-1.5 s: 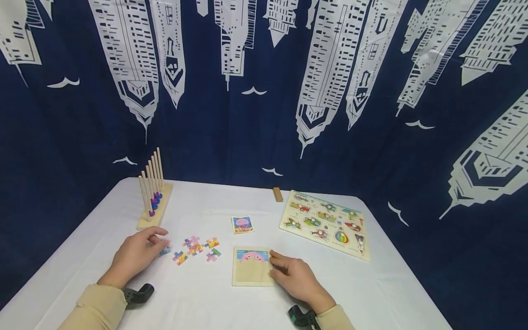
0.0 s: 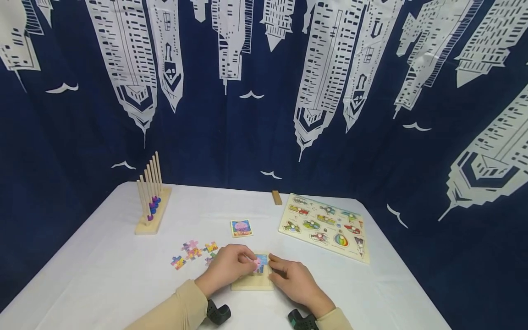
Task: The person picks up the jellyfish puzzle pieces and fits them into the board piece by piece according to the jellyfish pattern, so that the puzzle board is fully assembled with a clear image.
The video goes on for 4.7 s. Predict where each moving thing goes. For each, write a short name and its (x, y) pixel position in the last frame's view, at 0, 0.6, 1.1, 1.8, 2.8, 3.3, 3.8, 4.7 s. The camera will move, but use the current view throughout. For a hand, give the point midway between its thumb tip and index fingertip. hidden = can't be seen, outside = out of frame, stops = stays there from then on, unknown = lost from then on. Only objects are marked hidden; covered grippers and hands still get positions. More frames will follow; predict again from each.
left hand: (261, 264) (266, 270) (268, 269) (270, 271) (189, 231) (192, 247) (191, 247) (188, 241)

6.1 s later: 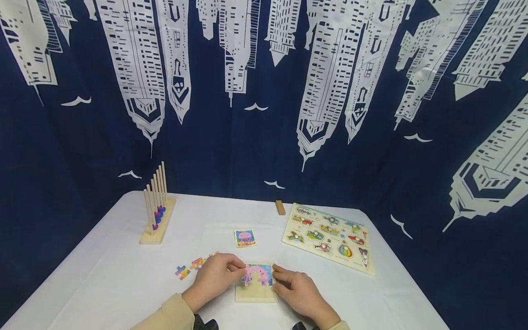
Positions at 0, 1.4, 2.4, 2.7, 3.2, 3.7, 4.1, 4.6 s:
pink jigsaw piece: (247, 277) (258, 279) stops
left hand: (251, 271) (266, 277) (267, 280) (266, 279) (266, 279) (266, 279) (266, 279) (263, 275)

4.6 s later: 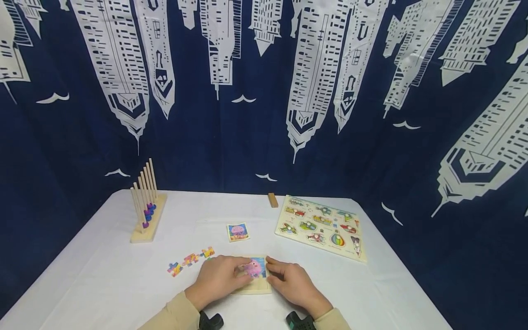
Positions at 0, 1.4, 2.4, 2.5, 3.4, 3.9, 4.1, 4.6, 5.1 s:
green and pink jigsaw piece: (207, 263) (207, 263) (207, 263) (207, 263) (207, 263) (209, 269) (209, 271) (210, 270) (219, 268)
left hand: (255, 268) (180, 249) (194, 251) (200, 255) (212, 267) (212, 268) (214, 270) (213, 271) (222, 270)

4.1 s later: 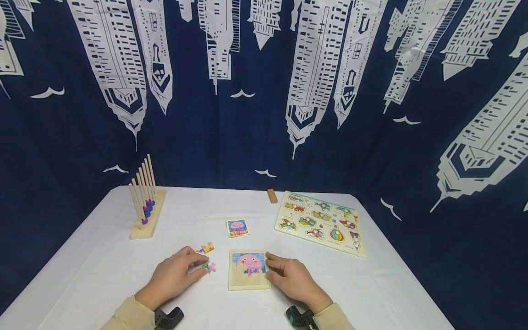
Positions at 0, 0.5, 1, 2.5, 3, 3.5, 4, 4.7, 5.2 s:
green and pink jigsaw piece: (209, 267) (209, 267) (218, 265) (241, 269) stops
left hand: (213, 266) (212, 267) (222, 266) (246, 270) (247, 270) (245, 268) (245, 274) (194, 236) (180, 236)

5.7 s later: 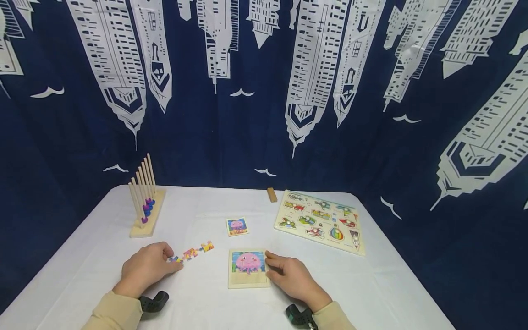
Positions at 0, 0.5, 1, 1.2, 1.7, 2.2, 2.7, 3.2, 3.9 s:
yellow, blue and pink jigsaw piece: (175, 260) (173, 260) (175, 258) (177, 255) (207, 261) (236, 273) (256, 276) (261, 280) (263, 279)
left hand: (181, 261) (178, 263) (179, 261) (182, 259) (213, 263) (242, 275) (263, 279) (268, 277) (269, 276)

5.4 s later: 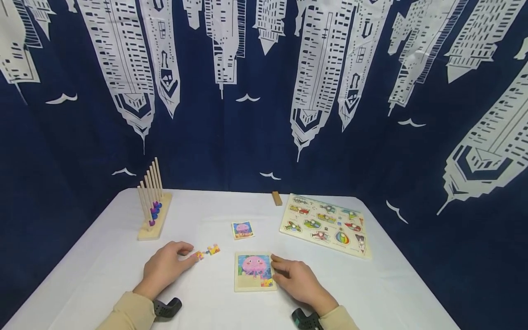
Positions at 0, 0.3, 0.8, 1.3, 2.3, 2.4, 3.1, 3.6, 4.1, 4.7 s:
orange and pink jigsaw piece: (198, 256) (199, 257) (198, 257) (200, 257) (198, 260) (198, 260) (199, 256) (221, 259) (256, 277) (257, 282)
left hand: (200, 254) (202, 255) (203, 256) (204, 254) (203, 255) (203, 255) (205, 253) (226, 253) (259, 275) (263, 278)

